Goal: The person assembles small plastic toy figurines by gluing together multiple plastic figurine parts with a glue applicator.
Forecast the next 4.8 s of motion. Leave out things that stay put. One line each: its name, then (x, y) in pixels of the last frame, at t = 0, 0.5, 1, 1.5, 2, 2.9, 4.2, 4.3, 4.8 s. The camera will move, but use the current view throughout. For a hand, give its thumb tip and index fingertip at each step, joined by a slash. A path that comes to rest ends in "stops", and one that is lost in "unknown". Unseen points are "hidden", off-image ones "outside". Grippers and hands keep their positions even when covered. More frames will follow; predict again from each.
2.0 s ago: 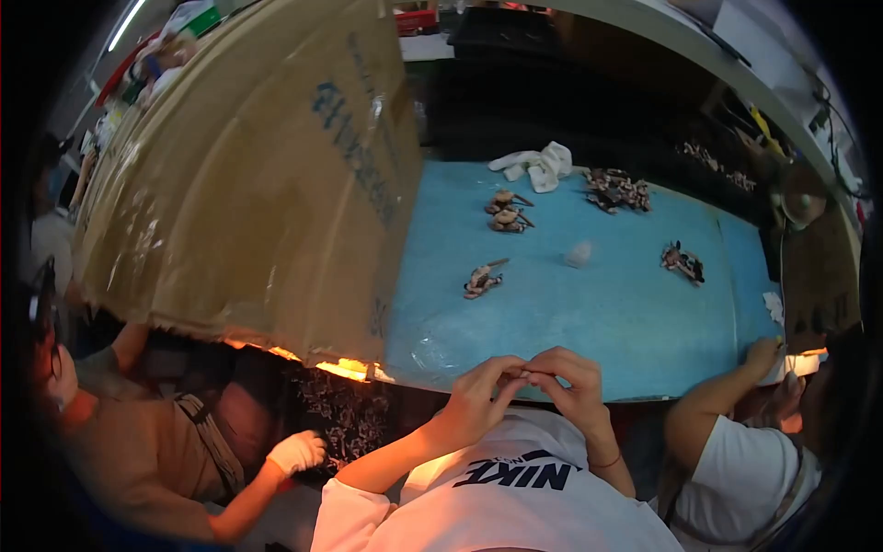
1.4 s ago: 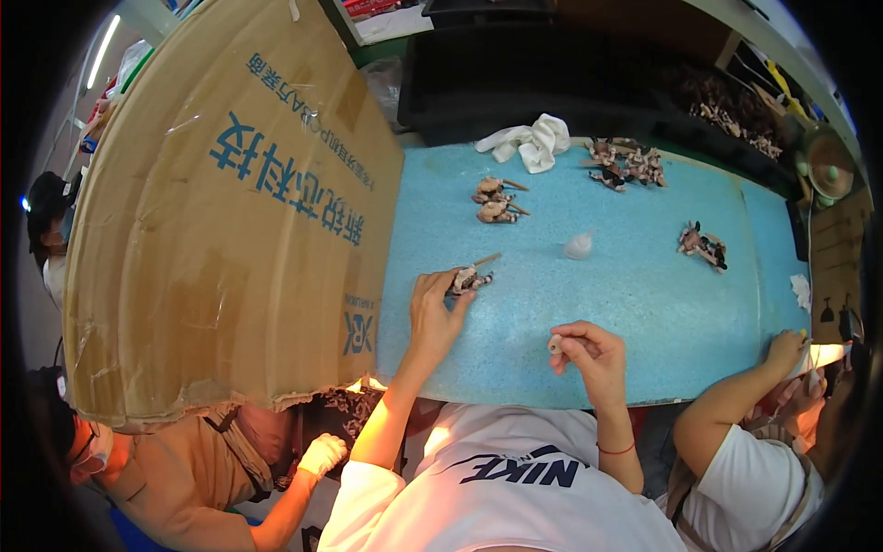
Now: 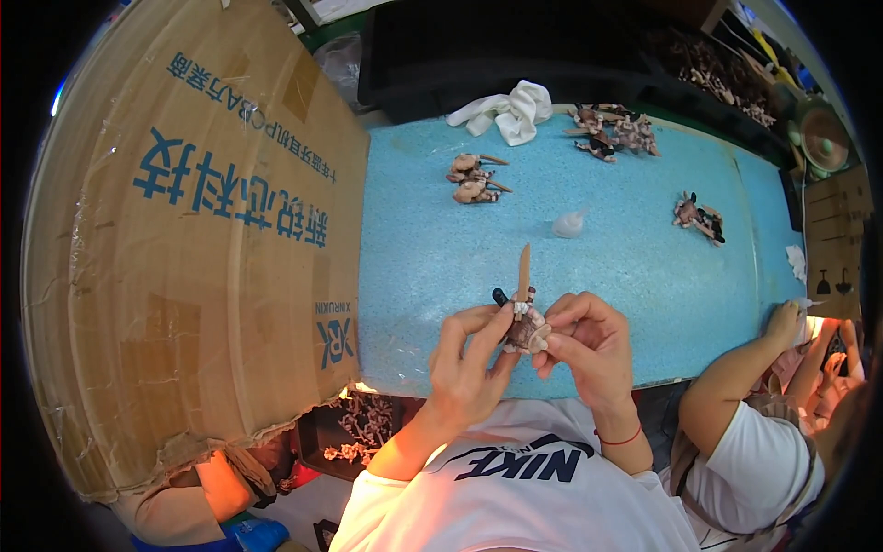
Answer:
toy figurine with tan sword: (520, 326) (523, 324) (527, 335) (546, 347) (552, 339) (539, 319) (558, 346) (554, 348) (551, 358)
small beige round plastic part: (539, 338) (544, 339) hidden hidden hidden (513, 326) hidden hidden hidden
left hand: (504, 341)/(507, 308) (507, 353)/(512, 302) (515, 359)/(524, 313) (532, 376)/(545, 325) (534, 367)/(547, 316) (499, 325)/(535, 298) (544, 379)/(543, 316) (552, 382)/(544, 318) (546, 383)/(554, 326)
right hand: (546, 340)/(552, 328) (547, 343)/(552, 333) (549, 355)/(551, 344) (562, 366)/(571, 355) (562, 359)/(572, 350) (582, 347)/(599, 320) (567, 376)/(590, 316) (562, 382)/(579, 312) (558, 377)/(575, 313)

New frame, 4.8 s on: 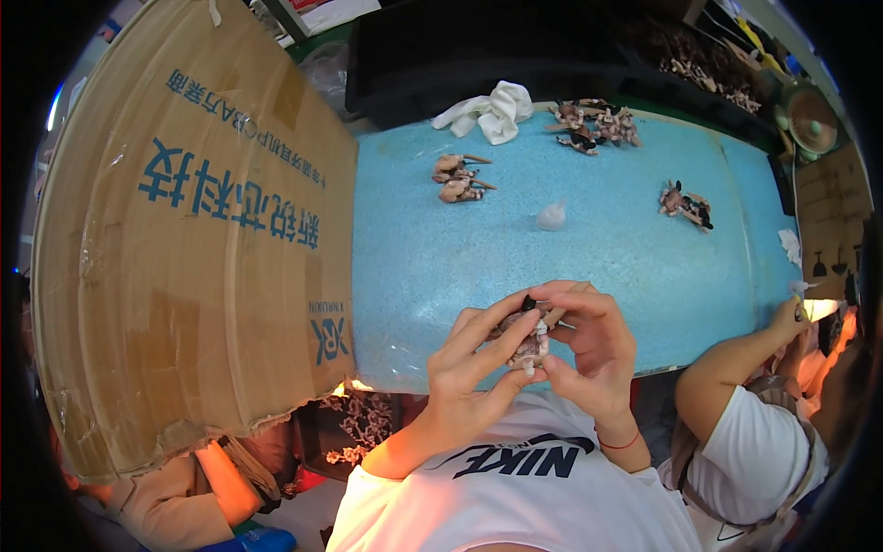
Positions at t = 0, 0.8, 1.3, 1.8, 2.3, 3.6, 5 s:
toy figurine with tan sword: (528, 342) (546, 327) (556, 318) (557, 323) (557, 327) (561, 337) (540, 332)
left hand: (532, 371)/(535, 314) (538, 360)/(553, 304) (547, 347)/(561, 294) unknown
right hand: (542, 364)/(554, 299) (556, 351)/(595, 265) (565, 340)/(614, 249) (566, 351)/(623, 257) (565, 356)/(629, 260) (561, 368)/(584, 306) (559, 370)/(580, 334)

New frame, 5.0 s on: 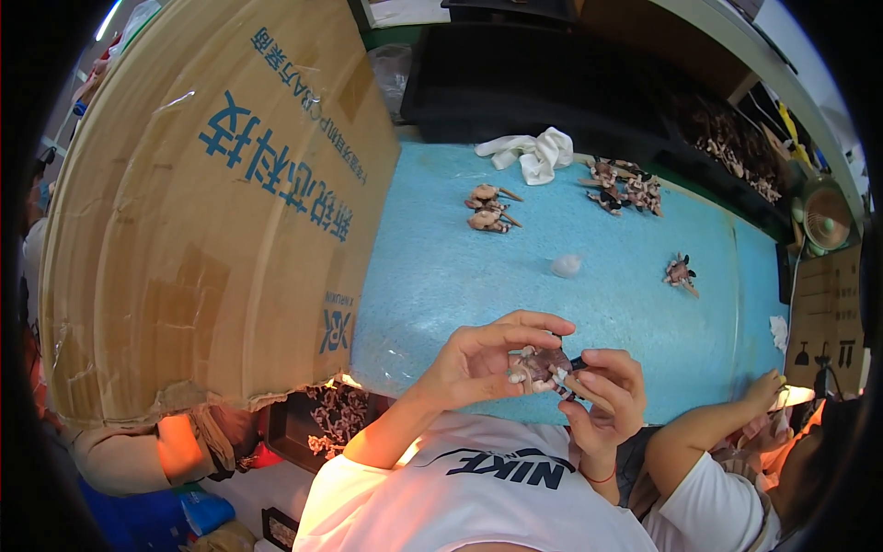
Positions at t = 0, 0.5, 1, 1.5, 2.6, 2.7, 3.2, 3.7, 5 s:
toy figurine with tan sword: (544, 368) (542, 377) (539, 380) (536, 380) (538, 381) (538, 381) (535, 391) (529, 387) (536, 381)
left hand: (524, 390)/(555, 343) (522, 397)/(562, 362) (511, 398)/(562, 370) (512, 395)/(554, 382) (519, 387)/(555, 377) (518, 385)/(551, 378) (521, 405)/(548, 390) (509, 387)/(539, 385) (518, 383)/(546, 379)
right hand: (551, 406)/(578, 377) (547, 406)/(572, 394) (541, 408)/(561, 406) (532, 418)/(555, 412) (529, 423)/(563, 402) (528, 424)/(564, 401) (526, 424)/(559, 410) (520, 425)/(552, 403) (528, 416)/(562, 395)

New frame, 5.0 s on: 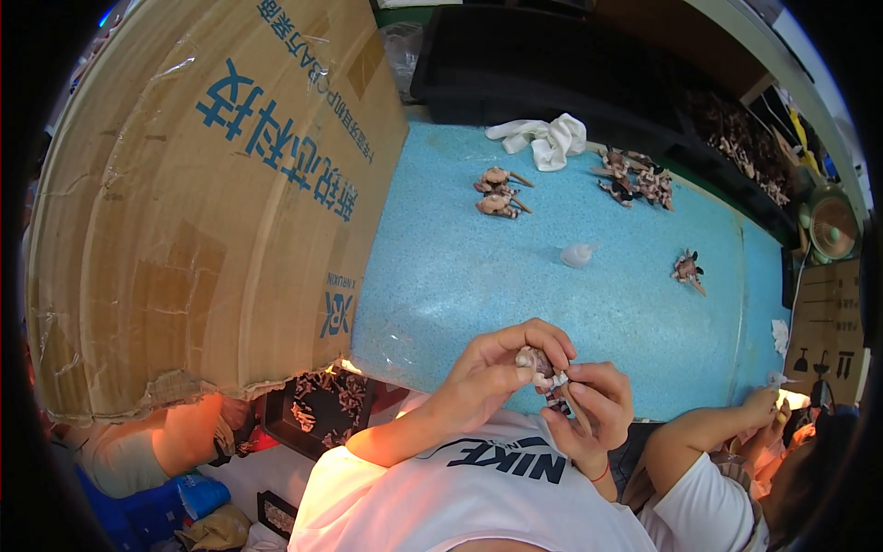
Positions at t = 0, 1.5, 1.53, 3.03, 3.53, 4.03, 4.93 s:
toy figurine with tan sword: (545, 374) (536, 357) (536, 356) (500, 272) (489, 228) (501, 223) (384, 417)
small beige round plastic part: (527, 359) (532, 341) (532, 341) (501, 261) (485, 225) hidden hidden
pair of toy figurines with swords: (498, 193) (498, 193) (498, 193) (498, 193) (498, 193) (509, 193) (368, 409)
left hand: (528, 376)/(556, 372) (531, 380)/(536, 328) (531, 382)/(536, 327) (506, 295)/(505, 262) (489, 245)/(478, 206) (503, 237)/(508, 160) (401, 425)/(385, 410)
right hand: (534, 409)/(571, 389) (584, 349)/(565, 344) (585, 349)/(565, 344) (561, 326)/(570, 296) (550, 335)/(555, 306) (547, 338)/(550, 313) (514, 352)/(507, 329)

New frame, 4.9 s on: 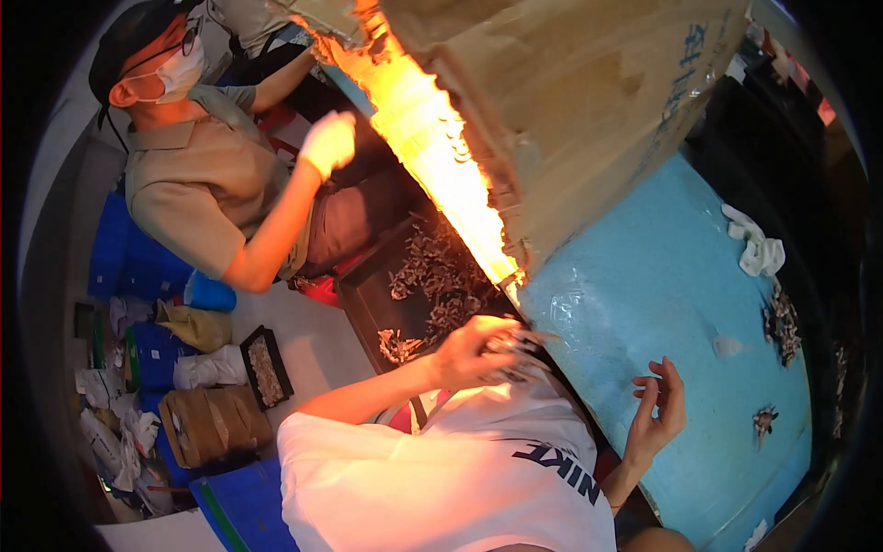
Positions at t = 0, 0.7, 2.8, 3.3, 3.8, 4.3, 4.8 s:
left hand: (510, 375)/(520, 354) (430, 306)/(424, 286) (554, 146)/(557, 132) (552, 133)/(555, 120) (559, 124)/(561, 115) (472, 224)/(471, 218) (647, 326)/(656, 322)
right hand: (652, 383)/(664, 362) (654, 395)/(666, 374) (631, 360)/(630, 352) (629, 360)/(627, 352) (625, 358)/(624, 352) (626, 359)/(629, 352) (676, 417)/(680, 410)

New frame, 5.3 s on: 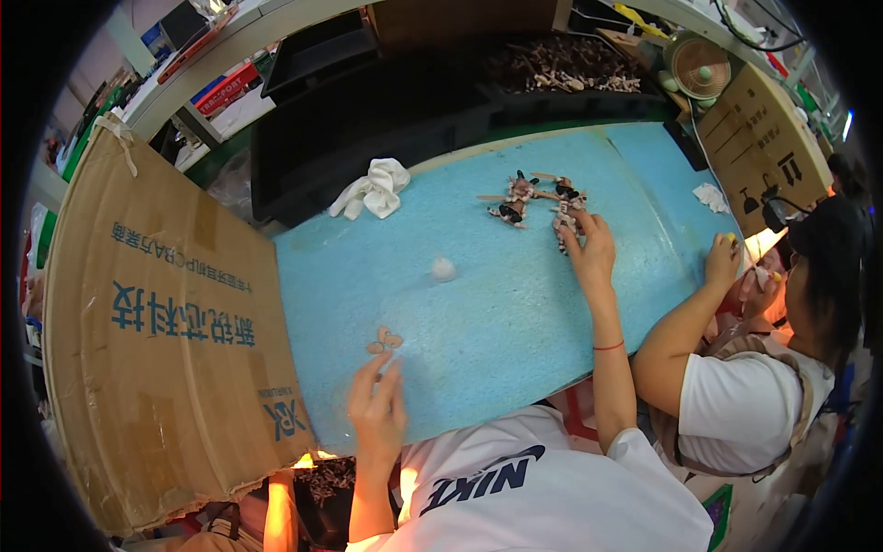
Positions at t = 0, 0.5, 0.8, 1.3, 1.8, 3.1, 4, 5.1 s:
toy figurine with tan sword: (567, 233) (488, 355) (442, 367) (399, 366) (393, 373) (396, 385) (396, 393) (397, 401)
translucent glue bottle: (441, 269) (441, 269) (441, 269) (479, 290) (497, 394) (477, 422) (488, 418) (481, 433)
left hand: (391, 382)/(395, 361) (488, 377)/(478, 344) (439, 384)/(440, 365) (404, 383)/(392, 366) (402, 385)/(370, 373) (404, 397)/(369, 388) (412, 404)/(370, 392) (412, 413)/(370, 400)
right hand: (570, 230)/(576, 215) (495, 352)/(487, 324) (468, 295)/(465, 260) (479, 295)/(478, 283) (491, 414)/(510, 375) (473, 442)/(487, 404) (484, 442)/(500, 399) (474, 454)/(486, 414)

